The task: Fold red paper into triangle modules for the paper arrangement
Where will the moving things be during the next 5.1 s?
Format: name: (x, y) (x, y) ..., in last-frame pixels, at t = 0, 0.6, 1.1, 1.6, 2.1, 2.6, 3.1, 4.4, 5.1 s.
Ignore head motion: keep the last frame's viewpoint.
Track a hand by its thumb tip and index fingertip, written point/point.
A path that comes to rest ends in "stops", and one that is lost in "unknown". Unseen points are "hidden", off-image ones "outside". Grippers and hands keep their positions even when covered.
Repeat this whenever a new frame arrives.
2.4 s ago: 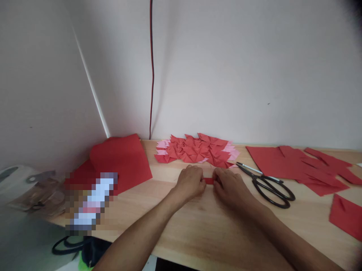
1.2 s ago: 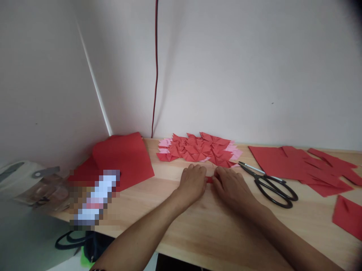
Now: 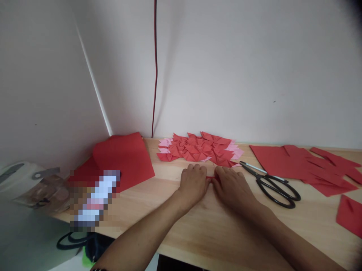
folded red paper strip: (210, 179) (210, 179) (212, 180) (213, 178) (214, 186) (213, 187) (213, 186) stops
left hand: (210, 180)/(204, 175) (208, 180)/(203, 175) (208, 181)/(203, 176) (208, 174)/(207, 176) (212, 184)/(214, 185) (209, 183)/(214, 185) (210, 183)/(213, 183) stops
right hand: (216, 178)/(217, 179) (215, 178)/(218, 180) (223, 181)/(219, 182) (223, 175)/(221, 179) (220, 184)/(218, 188) (221, 183)/(218, 188) (219, 181)/(218, 187) stops

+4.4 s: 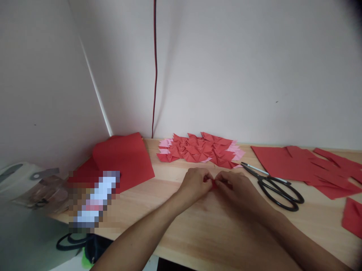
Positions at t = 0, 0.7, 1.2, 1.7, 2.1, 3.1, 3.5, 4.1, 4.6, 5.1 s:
left hand: (208, 182)/(215, 183) (209, 182)/(213, 182) (211, 184)/(214, 184) (209, 182)/(214, 183) (209, 178)/(212, 180) (209, 180)/(208, 181) (207, 179)/(206, 180) (206, 179)/(205, 180) (206, 178)/(205, 180) (203, 178)/(202, 179)
right hand: (219, 181)/(218, 188) (220, 181)/(219, 187) (218, 183)/(219, 189) (220, 182)/(220, 188) (220, 179)/(218, 183) (216, 178)/(219, 184) (215, 178)/(219, 182) stops

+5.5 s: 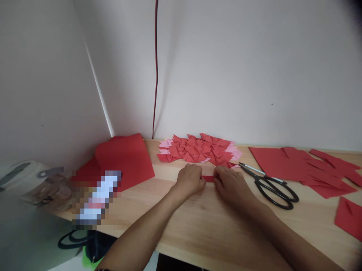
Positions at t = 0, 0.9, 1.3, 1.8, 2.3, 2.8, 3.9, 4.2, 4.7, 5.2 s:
left hand: (199, 178)/(200, 179) (204, 188)/(207, 184) (204, 188)/(209, 183) (203, 189)/(207, 184) (202, 189)/(206, 185) (202, 190)/(205, 186) (201, 190)/(203, 186) stops
right hand: (218, 178)/(217, 180) (219, 186)/(211, 177) (218, 193)/(215, 182) (218, 195)/(218, 183) (221, 194)/(217, 186) (219, 196)/(213, 183) (215, 197)/(210, 181) (216, 195)/(211, 181) (218, 195)/(215, 183) (213, 198)/(209, 181)

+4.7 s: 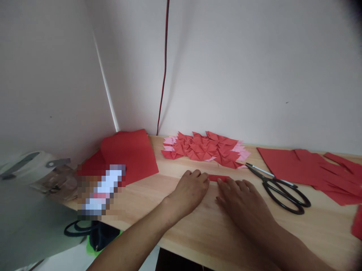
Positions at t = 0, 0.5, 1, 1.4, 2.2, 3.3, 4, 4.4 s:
folded red paper strip: (215, 178) (216, 178) (214, 179) (214, 180) (213, 178) (215, 179) (218, 184) (222, 184)
left hand: (204, 187)/(206, 186) (206, 185)/(206, 185) (205, 185)/(207, 184) (205, 185)/(207, 184) (205, 184)/(207, 183) (210, 178)/(211, 180) (214, 183)/(218, 187) (215, 183)/(218, 186)
right hand: (223, 195)/(220, 182) (218, 197)/(214, 180) (217, 196)/(219, 182) (217, 195)/(218, 182) (222, 193)/(220, 182) (223, 183)/(221, 185) (224, 183)/(221, 188) (229, 172)/(226, 181)

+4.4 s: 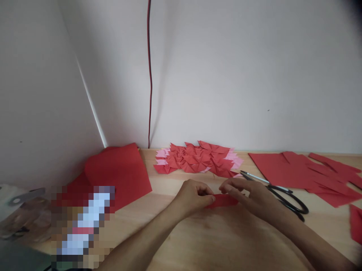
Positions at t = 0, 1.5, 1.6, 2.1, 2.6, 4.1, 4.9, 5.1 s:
folded red paper strip: (221, 200) (216, 194) (216, 194) (219, 201) (220, 199) (211, 177) stops
left hand: (213, 200)/(217, 203) (216, 193)/(220, 197) (216, 194)/(220, 198) (219, 200)/(220, 207) (222, 200)/(225, 202) (217, 189)/(221, 183) stops
right hand: (226, 186)/(225, 195) (216, 188)/(216, 192) (216, 189)/(218, 193) (217, 190)/(223, 197) (220, 182)/(217, 186) (221, 196)/(214, 195) stops

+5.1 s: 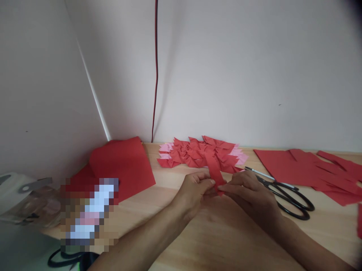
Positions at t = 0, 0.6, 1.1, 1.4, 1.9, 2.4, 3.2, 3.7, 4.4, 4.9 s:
folded red paper strip: (216, 173) (218, 174) (219, 174) (218, 173) (218, 173) (218, 173) (224, 174) stops
left hand: (222, 182)/(224, 179) (222, 188)/(232, 182) (230, 192)/(232, 184) (226, 191)/(230, 183) (226, 190)/(231, 183) (225, 189)/(228, 179) (229, 189)/(221, 175) (223, 182)/(224, 185) (216, 181)/(215, 189) (220, 182)/(218, 186)
right hand: (228, 189)/(221, 189) (225, 183)/(226, 188) (224, 182)/(226, 189) (223, 182)/(225, 189) (223, 182)/(224, 187) (221, 181)/(224, 181) (223, 178)/(229, 189) (226, 177)/(231, 188) (222, 184)/(224, 193) (222, 184)/(222, 196)

